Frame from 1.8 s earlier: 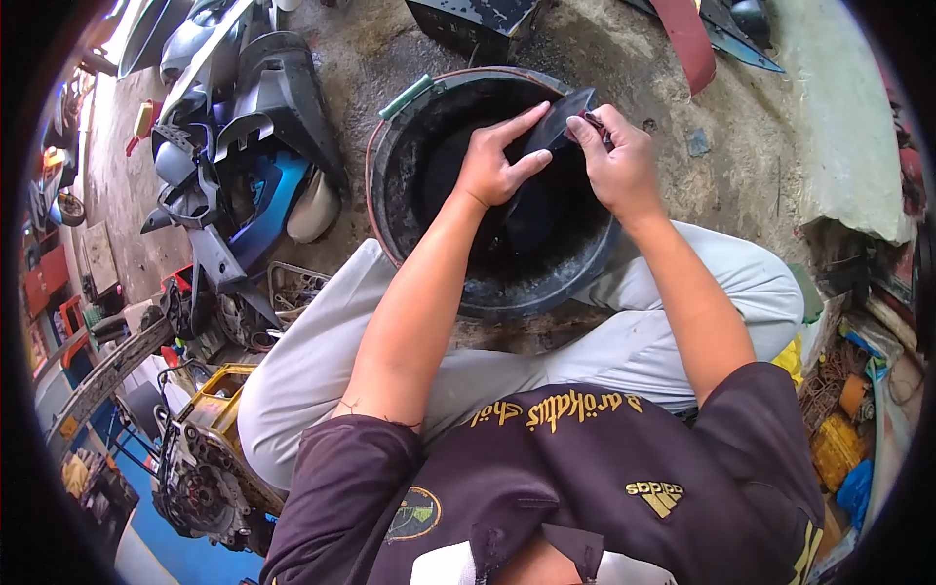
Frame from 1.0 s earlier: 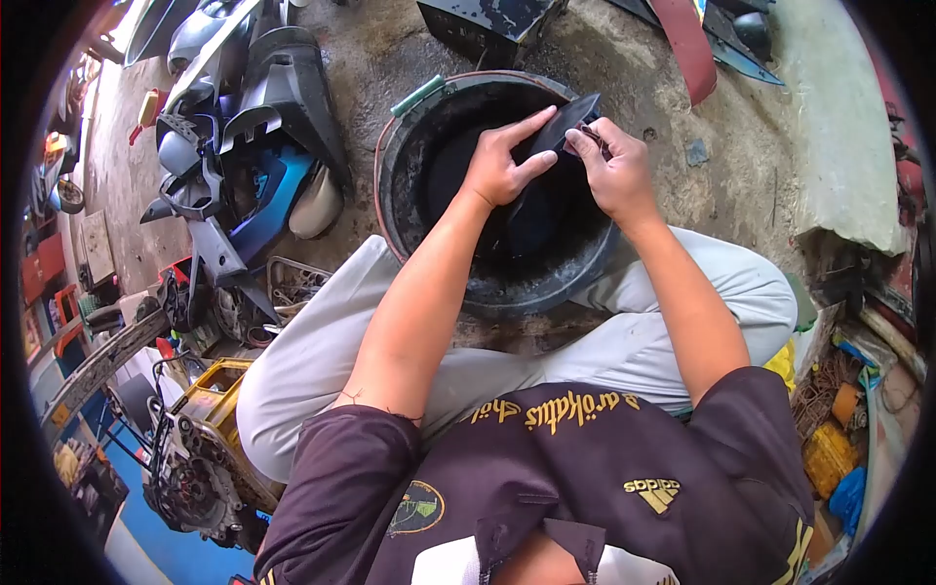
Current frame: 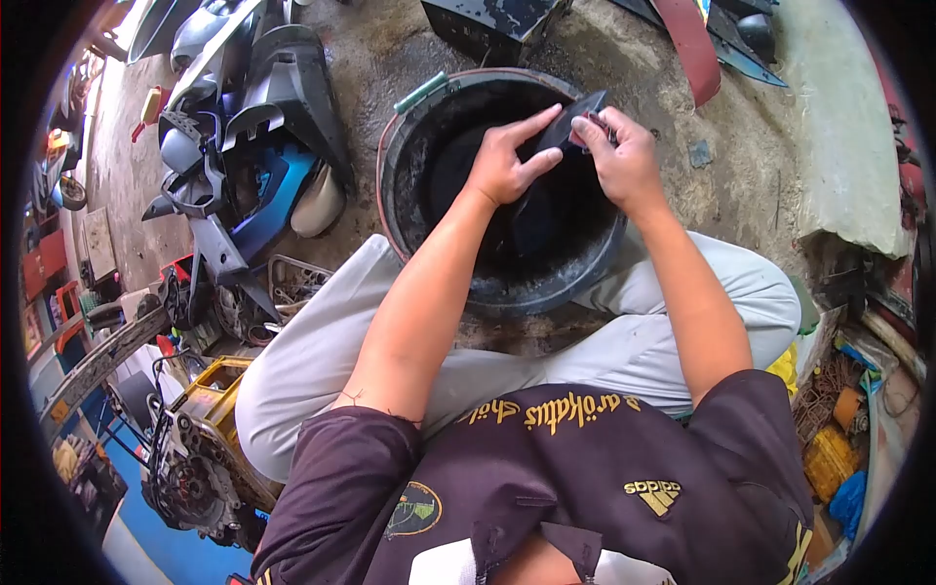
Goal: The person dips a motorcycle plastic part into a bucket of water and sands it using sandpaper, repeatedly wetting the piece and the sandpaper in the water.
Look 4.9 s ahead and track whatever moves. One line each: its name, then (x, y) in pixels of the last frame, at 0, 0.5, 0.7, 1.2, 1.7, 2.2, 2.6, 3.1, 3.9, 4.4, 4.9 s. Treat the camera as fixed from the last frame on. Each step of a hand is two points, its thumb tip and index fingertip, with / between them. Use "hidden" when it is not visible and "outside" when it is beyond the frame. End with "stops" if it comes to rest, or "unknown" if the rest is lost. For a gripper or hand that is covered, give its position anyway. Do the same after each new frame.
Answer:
black plastic motorcycle panel: (547, 155) (547, 154) (549, 160) (551, 160) (536, 160) (534, 170) (477, 153) (460, 170) (473, 154) (462, 159) (461, 156)
small folded red sandpaper piece: (592, 130) (649, 103) (612, 106) (629, 112) (583, 177) (550, 194) (546, 192) (547, 164) (539, 143) (530, 123) (473, 111)
left hand: (561, 158)/(556, 109) (560, 162)/(559, 113) (561, 163)/(559, 113) (564, 162)/(561, 111) (493, 161)/(475, 138) (528, 221)/(503, 154) (460, 208)/(453, 152) (500, 224)/(485, 189) (509, 203)/(494, 208) (482, 220)/(464, 224) (459, 169)/(451, 151)
right hand: (578, 122)/(580, 129) (635, 90)/(631, 101) (603, 99)/(603, 108) (615, 107)/(613, 114) (588, 189)/(578, 181) (566, 216)/(559, 209) (563, 206)/(548, 202) (556, 174)/(541, 161) (517, 164)/(514, 169) (521, 100)/(504, 113) (457, 90)/(452, 102)

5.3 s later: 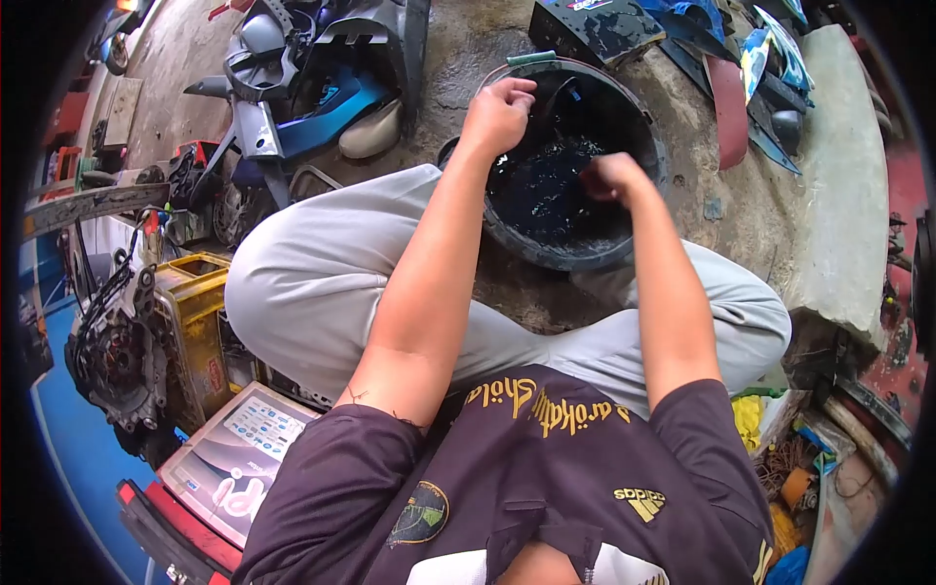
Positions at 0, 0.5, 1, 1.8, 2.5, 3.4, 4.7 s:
black plastic motorcycle panel: (541, 111) (542, 112) (548, 120) (544, 123) (554, 120) (547, 119) (571, 173)
small folded red sandpaper piece: (594, 180) (569, 175) (572, 91) (575, 84) (577, 79) (623, 148) (592, 176)
left hand: (525, 100)/(530, 89) (526, 104)/(531, 94) (550, 115)/(548, 109) (540, 119)/(548, 112) (550, 108)/(552, 105) (552, 99)/(553, 82) (555, 166)/(555, 152)
right hand: (586, 167)/(588, 177) (567, 161)/(557, 161) (572, 80)/(559, 82) (570, 183)/(561, 183) (580, 71)/(569, 72) (622, 146)/(623, 142) (595, 181)/(595, 174)

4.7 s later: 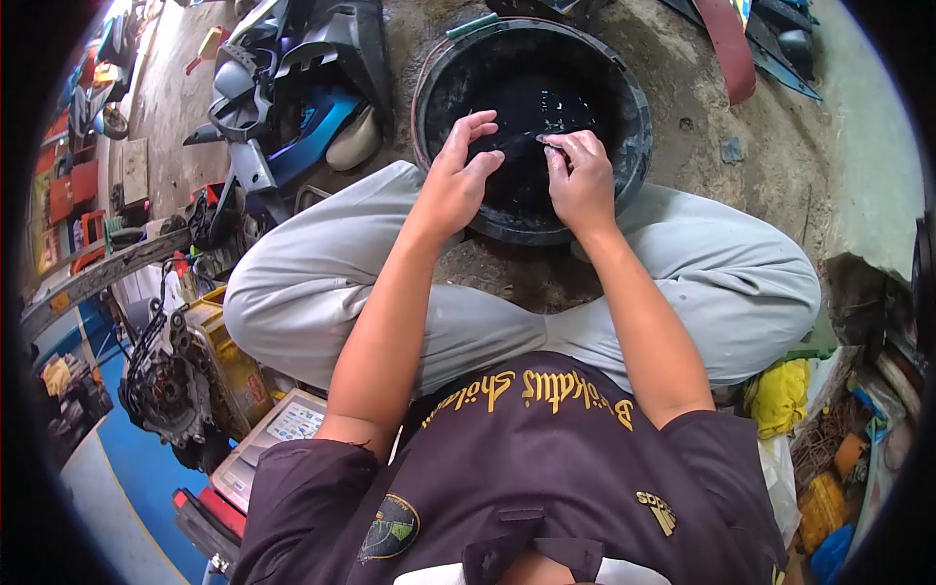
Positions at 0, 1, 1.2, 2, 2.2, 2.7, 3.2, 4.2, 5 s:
black plastic motorcycle panel: (518, 146) (542, 125) (535, 131) (530, 137) (519, 138) (518, 139) (517, 151) (510, 172) (517, 148)
small folded red sandpaper piece: (550, 143) (587, 150) (577, 141) (542, 139) (526, 146) (521, 151) (525, 160) (518, 195) (528, 163)
left hand: (495, 144)/(496, 128) (522, 132)/(515, 122) (513, 135)/(510, 125) (507, 147)/(509, 140) (493, 147)/(509, 135) (483, 151)/(505, 137) (484, 165)/(503, 148) (492, 202)/(463, 159) (499, 157)/(490, 141)
right hand: (554, 147)/(553, 140) (580, 144)/(578, 136) (572, 136)/(574, 126) (546, 147)/(544, 133) (534, 154)/(529, 141) (533, 162)/(526, 144) (537, 169)/(530, 151) (542, 188)/(525, 178) (540, 173)/(531, 157)

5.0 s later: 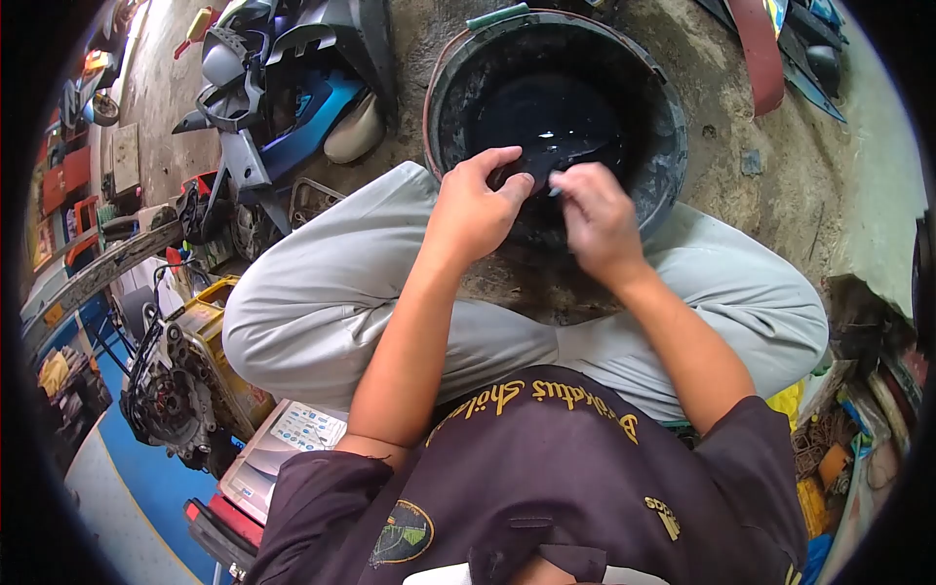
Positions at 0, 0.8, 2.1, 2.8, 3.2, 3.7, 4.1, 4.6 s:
black plastic motorcycle panel: (544, 167) (559, 166) (545, 164) (551, 152) stops
small folded red sandpaper piece: (557, 187) (581, 158) (561, 160) (565, 142) (581, 133) (574, 135) (564, 144) (570, 143)
left hand: (525, 178)/(513, 154) (540, 180)/(526, 158) (539, 168)/(524, 151) (542, 149)/(529, 138) stops
right hand: (569, 199)/(562, 181) (589, 162)/(583, 147) (572, 172)/(562, 155) (574, 152)/(569, 135) (594, 139)/(584, 124) (586, 143)/(578, 127) (573, 154)/(564, 139) (584, 147)/(574, 136)

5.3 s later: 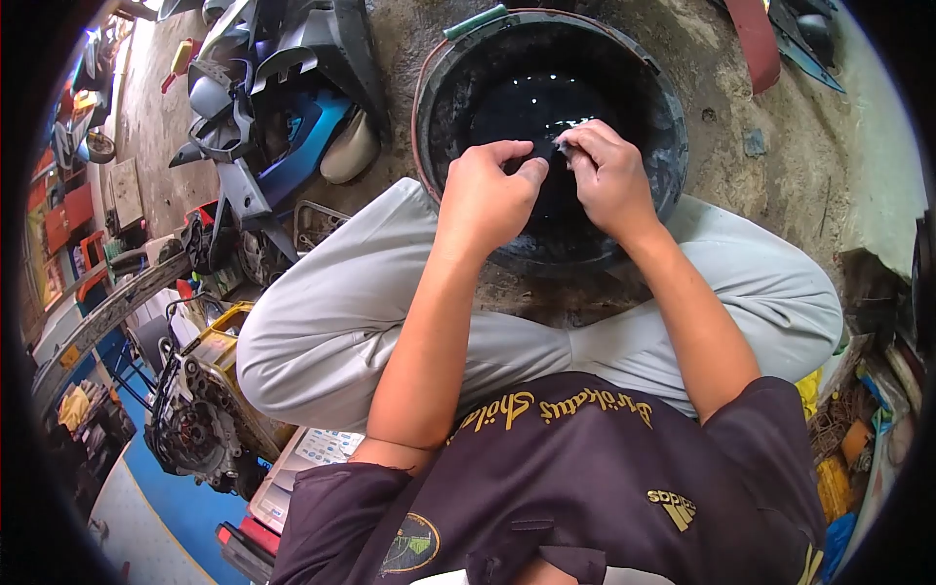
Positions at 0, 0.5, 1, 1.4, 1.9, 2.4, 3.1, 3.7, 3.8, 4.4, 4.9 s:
black plastic motorcycle panel: (547, 155) (547, 160) (560, 141) (566, 140) (566, 139) (568, 140) (562, 135) stops
small folded red sandpaper piece: (565, 148) (562, 152) (619, 120) (597, 127) (594, 128) (595, 126) (578, 124) (572, 123) (583, 120) (590, 115) (572, 122)
left hand: (538, 163)/(520, 148) (537, 166)/(521, 153) (537, 164)/(530, 149) (517, 165)/(542, 155) (526, 161)/(539, 165) (534, 161)/(543, 168) (528, 147)/(541, 157) (520, 131)/(539, 148) stops
right hand: (579, 148)/(568, 136) (575, 153)/(564, 142) (625, 124)/(621, 120) (604, 129)/(600, 121) (597, 134)/(590, 126) (603, 132)/(598, 122) (589, 131)/(581, 120) (594, 121)/(586, 111) (596, 119)/(588, 112) (591, 126)/(586, 118) (585, 127)/(577, 120)

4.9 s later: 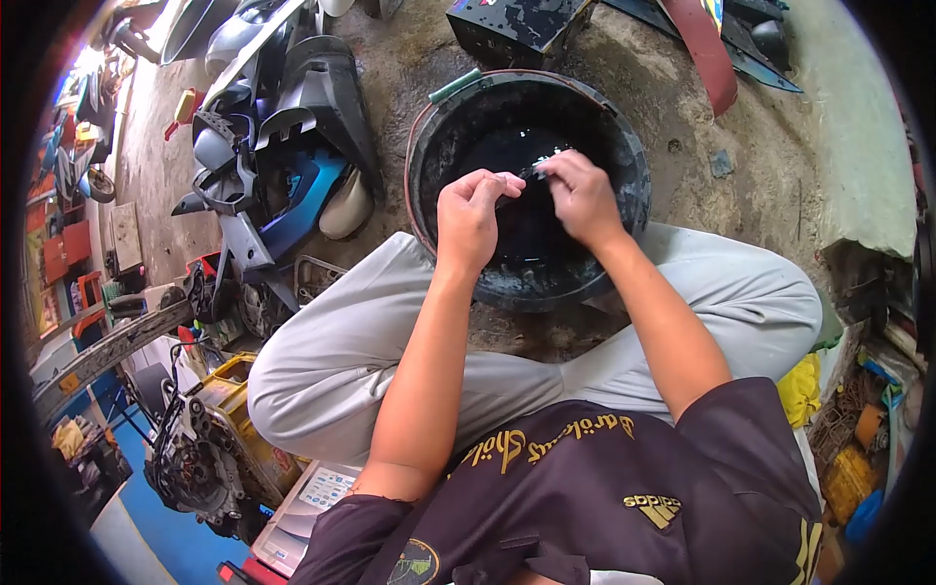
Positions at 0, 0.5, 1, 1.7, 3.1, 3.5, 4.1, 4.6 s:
small folded red sandpaper piece: (543, 170) (566, 150) (562, 157) (557, 159) (557, 156) (555, 158) (565, 153) (552, 160)
right hand: (555, 173)/(547, 167) (567, 150)/(567, 137) (555, 159)/(557, 154) (547, 159)/(553, 159) (546, 153)/(553, 156) (547, 156)/(556, 160) (551, 145)/(561, 151) (539, 160)/(549, 164)

